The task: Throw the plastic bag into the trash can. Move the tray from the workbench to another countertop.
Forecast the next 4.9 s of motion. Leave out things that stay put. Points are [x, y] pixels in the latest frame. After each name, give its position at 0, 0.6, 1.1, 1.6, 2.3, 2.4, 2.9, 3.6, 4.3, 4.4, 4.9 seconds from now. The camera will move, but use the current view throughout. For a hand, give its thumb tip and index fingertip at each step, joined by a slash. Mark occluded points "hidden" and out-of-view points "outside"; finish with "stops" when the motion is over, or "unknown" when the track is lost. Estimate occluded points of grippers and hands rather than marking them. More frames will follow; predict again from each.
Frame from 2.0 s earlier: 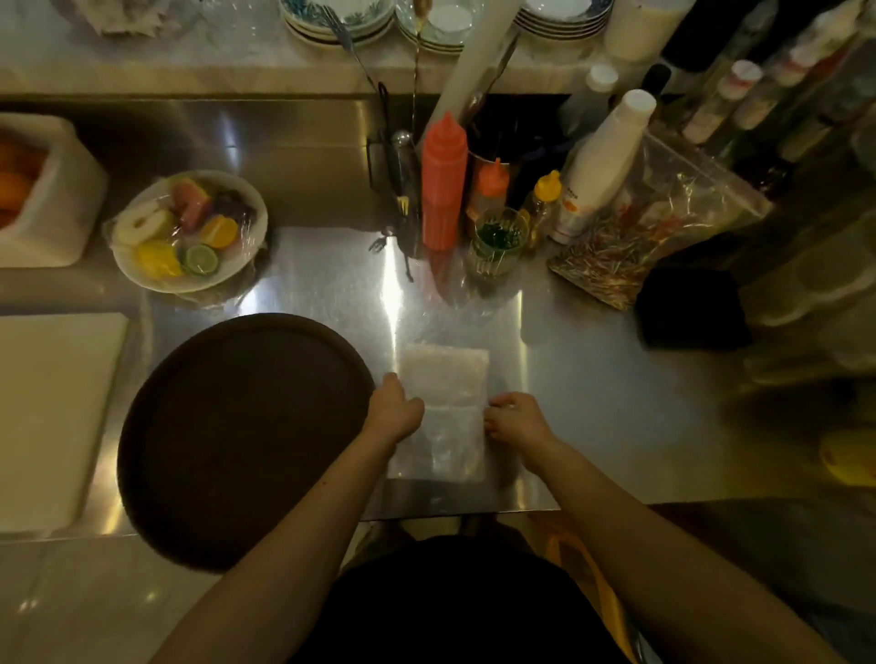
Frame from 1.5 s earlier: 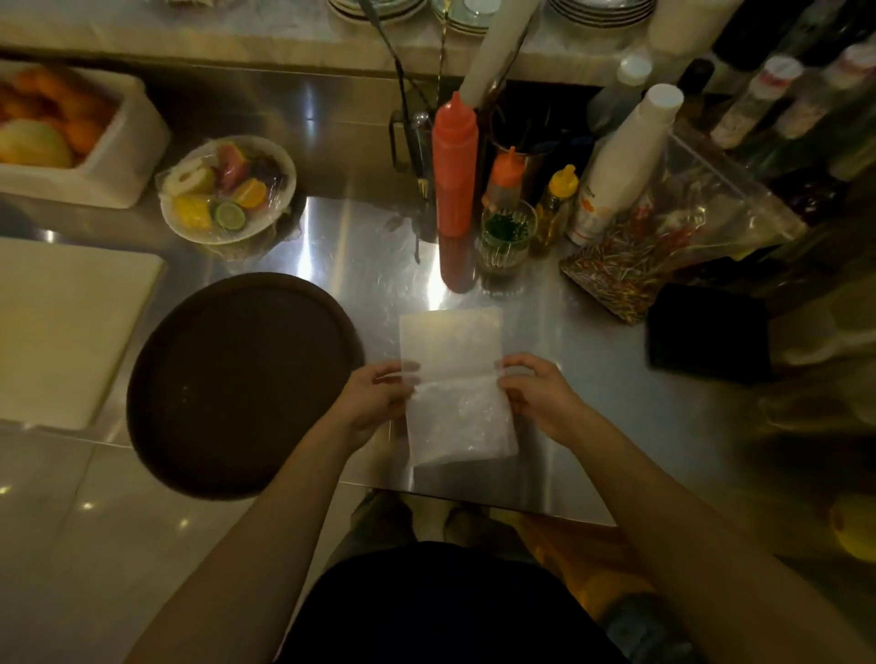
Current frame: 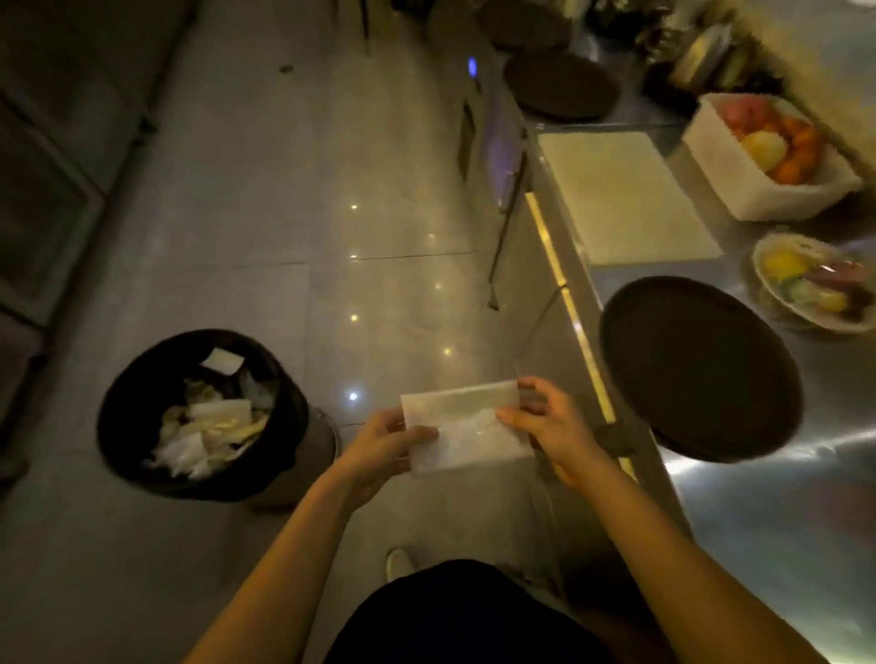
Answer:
clear plastic bag: [465, 426] [278, 459] [240, 412] [221, 393] [182, 392] [182, 392] [182, 392] [182, 392] hidden hidden hidden
left hand: [433, 436]/[439, 421] [239, 503]/[237, 478] [217, 435]/[203, 423] [187, 416]/[174, 412] [116, 409]/[97, 424] [110, 406]/[91, 419] [155, 353]/[151, 348] [487, 321]/[486, 307] [654, 350]/[633, 330] [655, 342]/[633, 324] [649, 318]/[624, 308]
right hand: [498, 416]/[508, 390] [305, 453]/[304, 432] [270, 378]/[261, 371] [243, 358]/[238, 352] [202, 358]/[212, 341] [197, 356]/[208, 338] [209, 331]/[228, 316] [555, 330]/[582, 310] [772, 454]/[810, 466] [765, 456]/[803, 472] [754, 448]/[770, 476]

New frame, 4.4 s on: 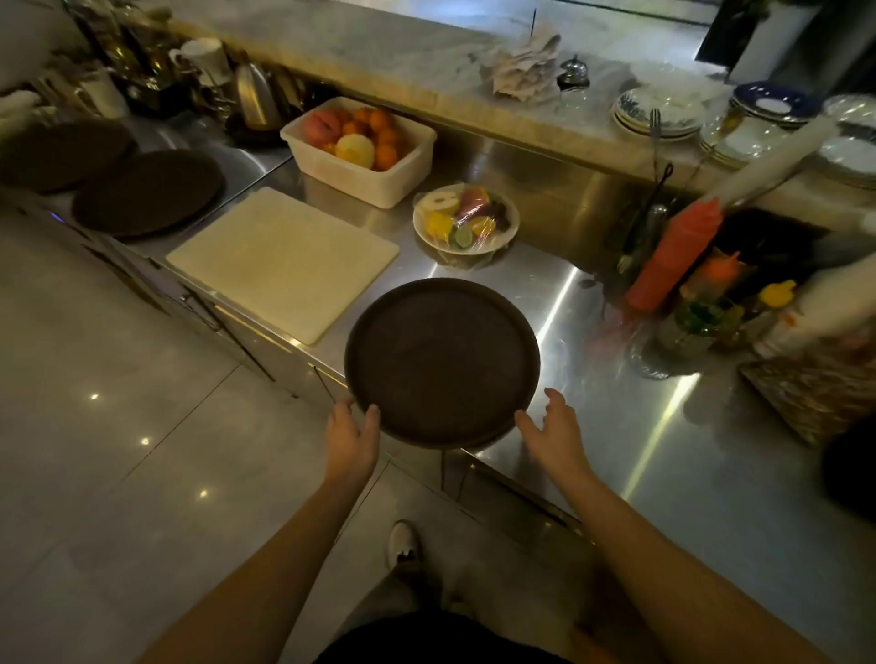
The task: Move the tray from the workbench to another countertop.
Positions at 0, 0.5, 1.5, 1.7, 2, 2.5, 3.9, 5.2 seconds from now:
round brown tray: [442, 361] [433, 354] [394, 308] [339, 299] [201, 289] [92, 261] [120, 190] [147, 192]
left hand: [375, 403]/[353, 394] [364, 370]/[344, 370] [290, 348]/[301, 353] [239, 346]/[246, 353] [94, 348]/[109, 354] outside [43, 187]/[54, 197] [70, 193]/[75, 196]
right hand: [516, 409]/[544, 388] [511, 395]/[537, 396] [484, 312]/[475, 316] [432, 292]/[426, 302] [300, 269]/[301, 281] [185, 243]/[189, 255] [165, 197]/[170, 216] [179, 197]/[195, 220]

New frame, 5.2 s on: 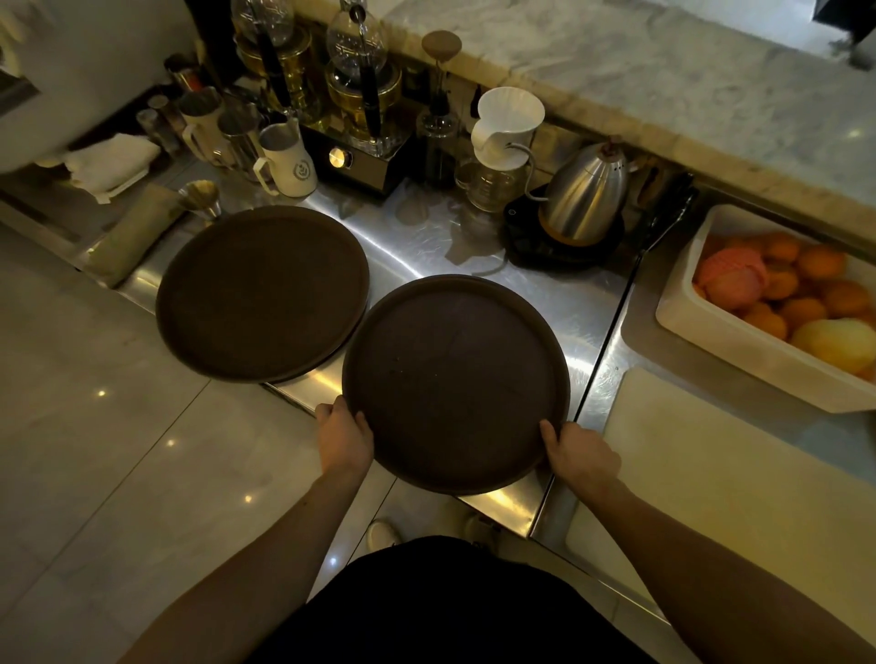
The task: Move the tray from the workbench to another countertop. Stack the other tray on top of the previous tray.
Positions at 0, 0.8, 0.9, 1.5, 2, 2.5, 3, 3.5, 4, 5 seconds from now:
round brown tray: [263, 293] [263, 293] [263, 293] [263, 293] [263, 293] [263, 293] [261, 291] [251, 296] [266, 282] [455, 383]
left hand: [360, 412]/[352, 404] [378, 404]/[350, 381] [378, 399]/[350, 375] [290, 436]/[250, 417] [140, 391]/[116, 373] [125, 327]/[109, 314] [169, 285]/[154, 282] [150, 267]/[146, 275] [175, 224]/[172, 231] [367, 316]/[361, 315]
right hand: [545, 417]/[557, 444] [540, 392]/[552, 380] [525, 387]/[537, 369] [402, 379]/[404, 329] [275, 349]/[293, 300] [285, 308]/[311, 268] [332, 281]/[359, 256] [352, 282]/[361, 282] [372, 308]/[385, 303] [568, 434]/[564, 434]

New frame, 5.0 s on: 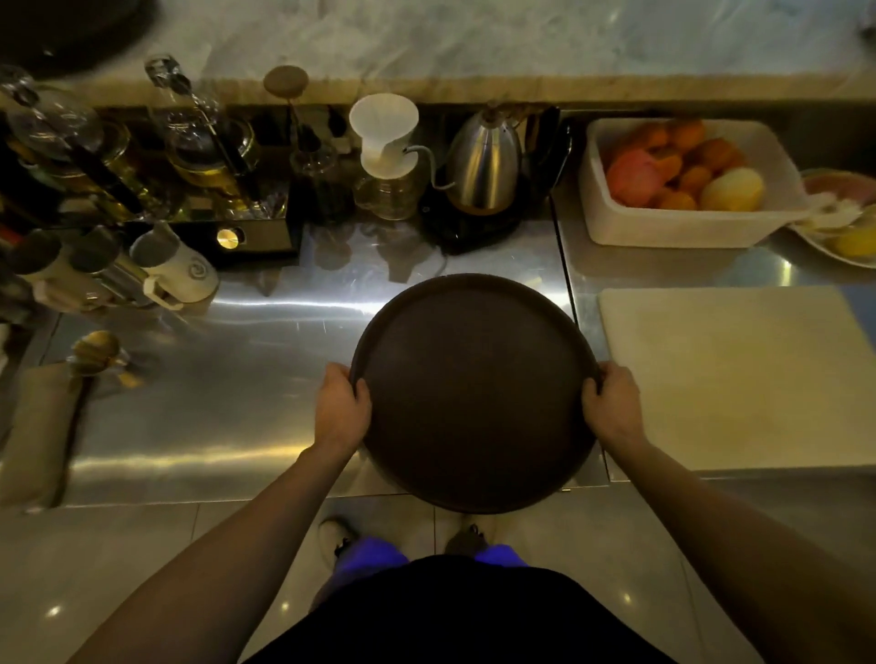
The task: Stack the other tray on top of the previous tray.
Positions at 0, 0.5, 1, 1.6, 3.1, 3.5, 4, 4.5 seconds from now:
round brown tray: [475, 392] [477, 403] [467, 394] [468, 392] [462, 376] [465, 376] [464, 380] [455, 353]
left hand: [360, 378]/[353, 380] [367, 401]/[356, 397] [359, 398]/[348, 394] [359, 392]/[361, 404] [358, 372]/[352, 371] [366, 375]/[354, 383] [358, 373]/[350, 387] [321, 339]/[321, 355]
right hand: [595, 379]/[589, 381] [589, 380]/[586, 380] [578, 367]/[572, 354] [575, 375]/[579, 378] [564, 351]/[567, 349] [564, 355]/[571, 368] [568, 356]/[565, 375] [585, 320]/[581, 347]

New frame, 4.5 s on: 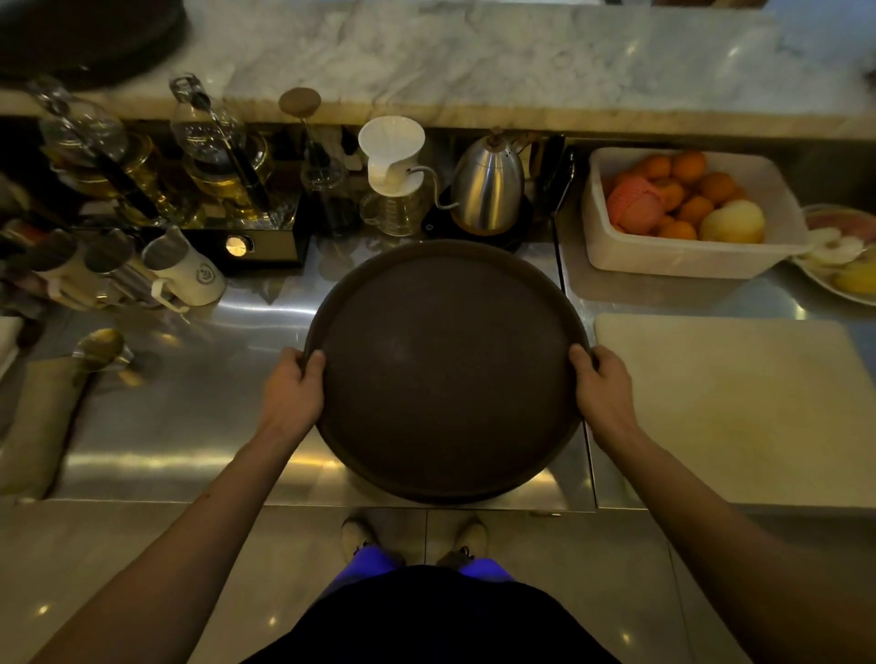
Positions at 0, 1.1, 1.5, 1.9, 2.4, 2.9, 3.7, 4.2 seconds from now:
round brown tray: [446, 368] [283, 175] [95, 58] outside outside outside [78, 31] [79, 32]
left hand: [316, 348]/[315, 363] outside/[23, 188] outside outside outside outside outside outside
right hand: [575, 343]/[572, 369] [491, 69]/[478, 96] outside outside outside outside outside/[187, 9] outside/[177, 1]

